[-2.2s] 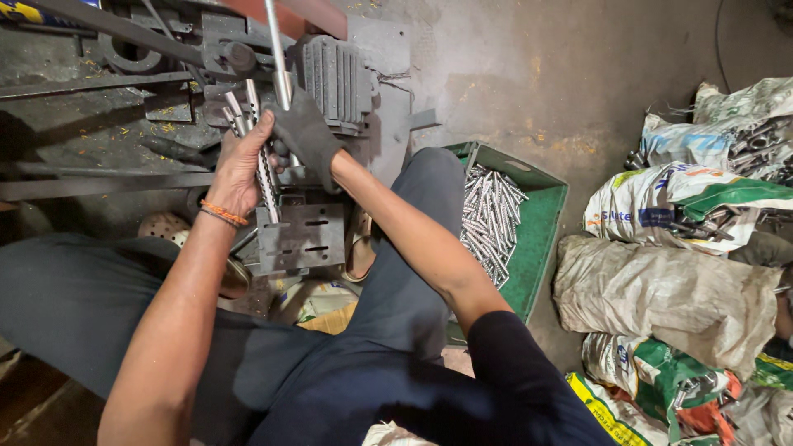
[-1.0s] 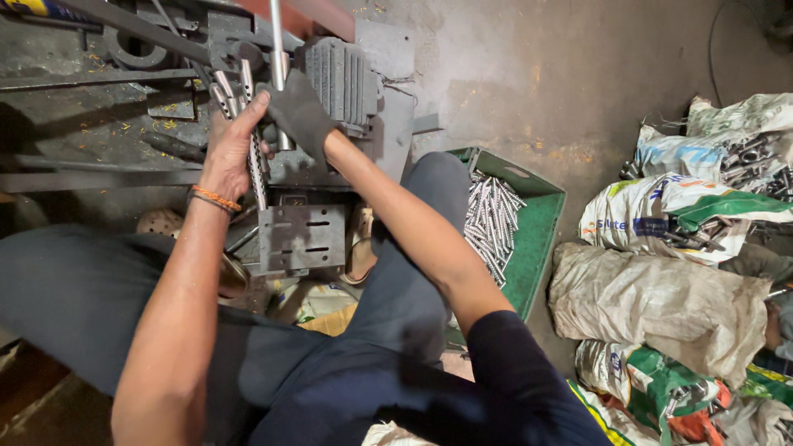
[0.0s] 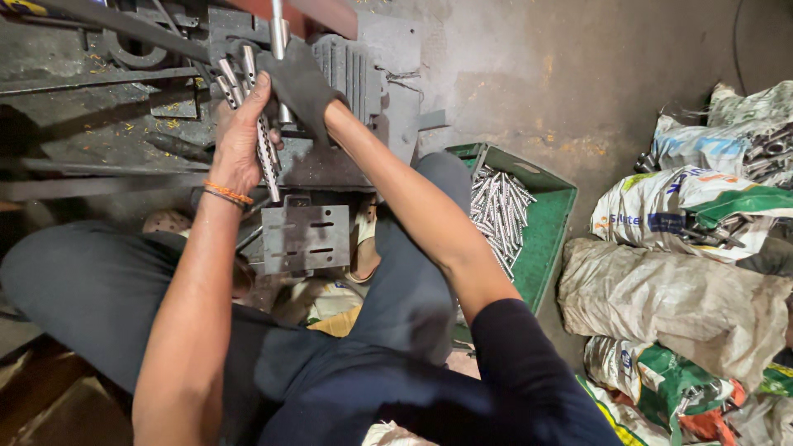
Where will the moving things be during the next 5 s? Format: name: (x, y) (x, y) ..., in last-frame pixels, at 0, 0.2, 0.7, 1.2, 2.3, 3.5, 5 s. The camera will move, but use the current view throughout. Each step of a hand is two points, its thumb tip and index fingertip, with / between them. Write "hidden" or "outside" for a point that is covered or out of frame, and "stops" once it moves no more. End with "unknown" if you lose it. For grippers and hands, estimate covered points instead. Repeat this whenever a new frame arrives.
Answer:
bunch of perforated metal tubes: (256, 120) (259, 117) (257, 112) (257, 111) (245, 108) (243, 111) (266, 181)
steel rod tool with thick handle: (279, 33) (279, 26) (274, 15) (269, 8) outside outside (288, 85)
left hand: (264, 75)/(265, 88) (264, 71)/(268, 88) (271, 72)/(265, 83) (271, 72)/(263, 84) (265, 78)/(245, 53) (267, 92)/(246, 55) (287, 167)/(272, 142)
right hand: (245, 42)/(258, 53) (243, 35)/(258, 45) (238, 28)/(250, 52) (229, 13)/(242, 37) outside/(224, 13) outside/(235, 22) (262, 106)/(270, 118)

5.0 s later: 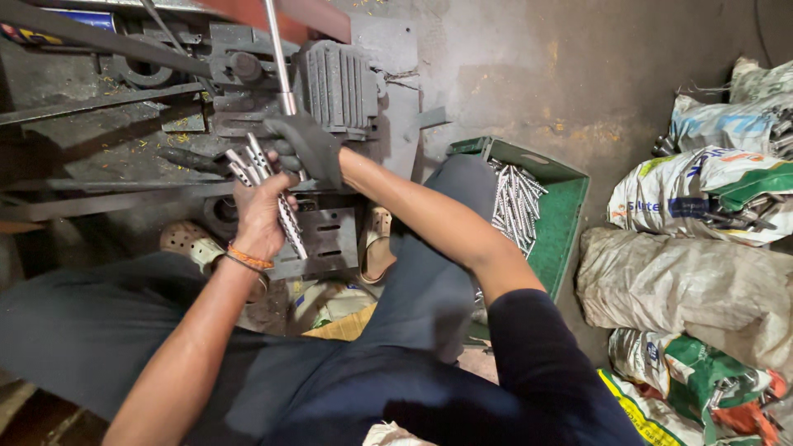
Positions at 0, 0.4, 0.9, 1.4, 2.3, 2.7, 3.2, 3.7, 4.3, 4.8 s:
bunch of perforated metal tubes: (271, 192) (228, 136) (205, 129) (218, 140) (229, 203) (235, 193) (231, 177) (233, 160) (221, 150) (224, 148)
steel rod tool with thick handle: (287, 99) (294, 91) (296, 160) (393, 249) (361, 268) (325, 232) (325, 220) (321, 170) (296, 107) (287, 89)
left hand: (291, 178)/(275, 154) (258, 135)/(240, 129) (198, 147)/(190, 134) (201, 162)/(179, 153) (195, 141)/(214, 165) (198, 123)/(214, 146) (221, 123)/(231, 148) (240, 114)/(241, 121) (223, 101)/(222, 112) (221, 99)/(222, 113)
right hand: (264, 121)/(272, 132) (275, 120)/(286, 126) (290, 204)/(293, 182) (379, 279)/(382, 264) (345, 296)/(353, 282) (317, 256)/(332, 224) (315, 247)/(323, 218) (306, 195)/(313, 182) (276, 129)/(289, 121) (270, 108)/(288, 101)

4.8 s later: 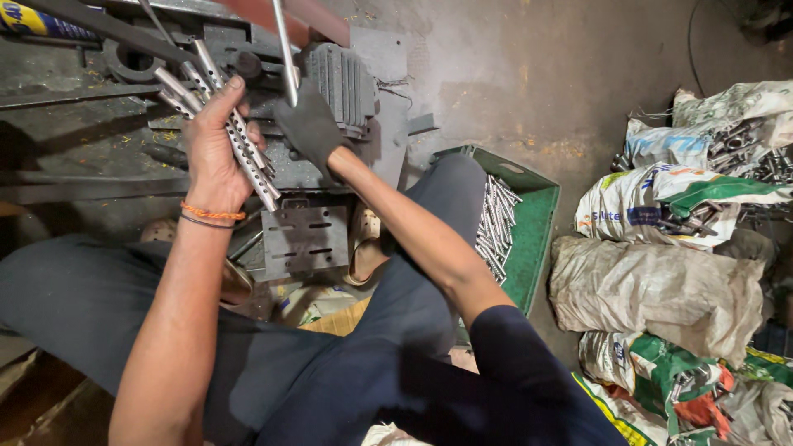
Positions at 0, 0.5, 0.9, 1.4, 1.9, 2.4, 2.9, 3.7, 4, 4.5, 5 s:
bunch of perforated metal tubes: (233, 128) (233, 125) (237, 121) (241, 121) (240, 120) (241, 121) (211, 119) (216, 125) (227, 130) (262, 133) (240, 127)
steel rod tool with thick handle: (290, 81) (282, 34) (274, 19) (269, 13) (272, 8) (269, 6) (394, 50) (374, 235) (371, 220) (331, 145) (292, 89)
left hand: (234, 80)/(233, 94) (236, 78)/(236, 94) (242, 77)/(241, 90) (246, 78)/(246, 90) (246, 78)/(246, 90) (242, 78)/(243, 89) (194, 76)/(203, 86) (175, 61)/(186, 76) (193, 71)/(196, 84) (277, 83)/(276, 92) (248, 72)/(237, 91)
right hand: (274, 97)/(290, 92) (260, 50)/(280, 45) (248, 21)/(265, 28) (233, 3)/(239, 18) outside/(227, 19) (236, 7)/(228, 26) (365, 48)/(363, 80) (359, 243)/(361, 240) (355, 235)/(368, 224) (311, 164)/(320, 163) (269, 106)/(281, 110)

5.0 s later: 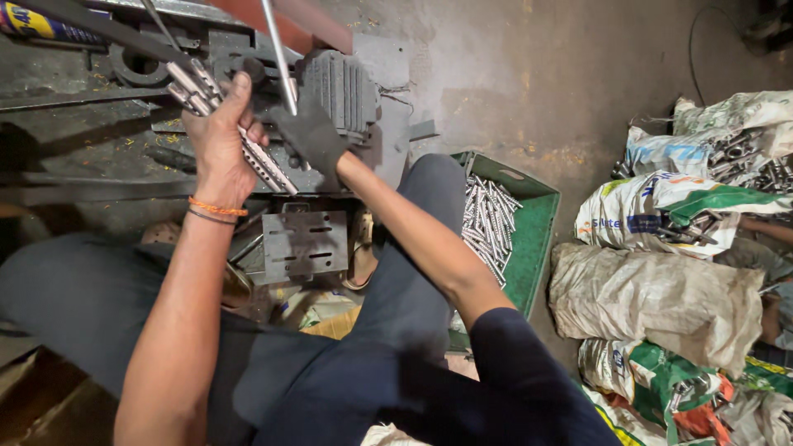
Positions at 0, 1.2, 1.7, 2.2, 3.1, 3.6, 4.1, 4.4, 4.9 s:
bunch of perforated metal tubes: (235, 130) (276, 169) (274, 170) (269, 168) (263, 151) (268, 149) (270, 149) (269, 143) (261, 135)
steel rod tool with thick handle: (289, 93) (296, 102) (292, 102) (287, 94) (280, 65) (282, 48) (277, 36) (275, 32) (270, 25)
left hand: (243, 77)/(233, 95) (286, 121)/(286, 146) (287, 122)/(287, 142) (278, 117)/(278, 141) (261, 92)/(276, 123) (265, 89)/(275, 126) (268, 90)/(296, 126) (281, 106)/(292, 120) (275, 94)/(280, 108)
right hand: (265, 109)/(278, 114) (277, 114)/(279, 111) (274, 120)/(286, 118) (271, 114)/(284, 108) (256, 82)/(273, 77) (256, 62)/(278, 58) (254, 50)/(277, 54) (254, 51)/(267, 51) (243, 29)/(245, 48)

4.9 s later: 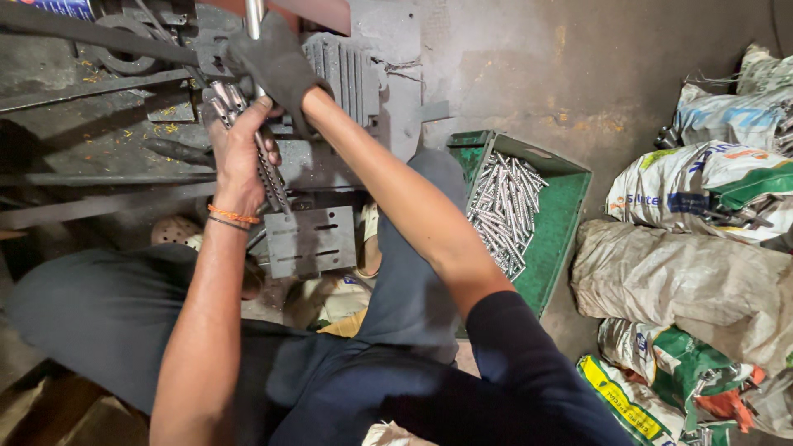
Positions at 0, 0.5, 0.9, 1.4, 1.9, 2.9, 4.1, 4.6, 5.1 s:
bunch of perforated metal tubes: (254, 146) (254, 142) (245, 141) (241, 135) (236, 133) (236, 145) (202, 110) (200, 144) (197, 177)
steel rod tool with thick handle: (254, 15) (260, 12) (248, 16) (249, 9) (250, 6) (246, 21) (300, 130) (336, 227) (369, 261)
left hand: (265, 99)/(273, 113) (268, 100)/(269, 109) (263, 102)/(255, 118) (262, 95)/(251, 108) (257, 96)/(248, 109) (268, 129)/(260, 119) (203, 122)/(194, 108) unknown
right hand: (222, 23)/(228, 46) (222, 15)/(241, 25) (205, 26)/(224, 24) (209, 12)/(217, 15) (196, 4)/(209, 18) (207, 34)/(208, 47) (281, 162)/(294, 160) (327, 256)/(327, 235) (371, 270)/(368, 281)

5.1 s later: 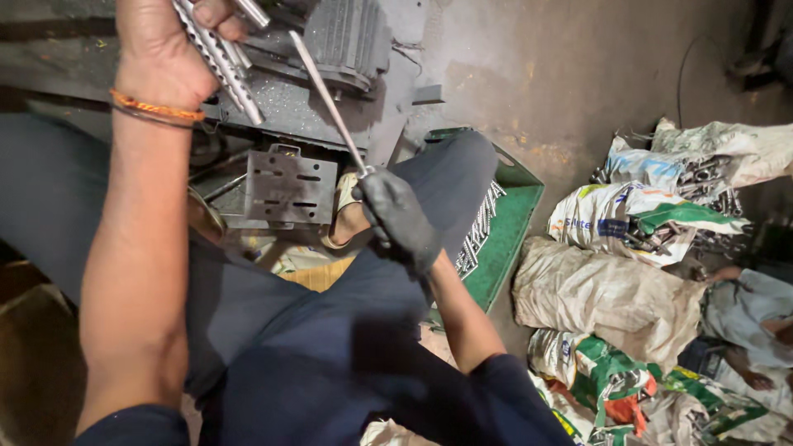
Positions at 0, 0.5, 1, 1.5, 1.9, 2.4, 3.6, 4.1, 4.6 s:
bunch of perforated metal tubes: (217, 50) (260, 62) (231, 34) (211, 19) (206, 19) (200, 13) hidden (292, 80) (215, 28)
steel rod tool with thick handle: (367, 173) (342, 145) (322, 49) outside outside hidden (364, 213) (350, 157) (337, 18)
left hand: outside outside/(291, 20) outside outside outside outside unknown
right hand: (368, 179)/(360, 196) (319, 157)/(330, 155) (294, 57)/(304, 62) outside/(266, 2) outside unknown

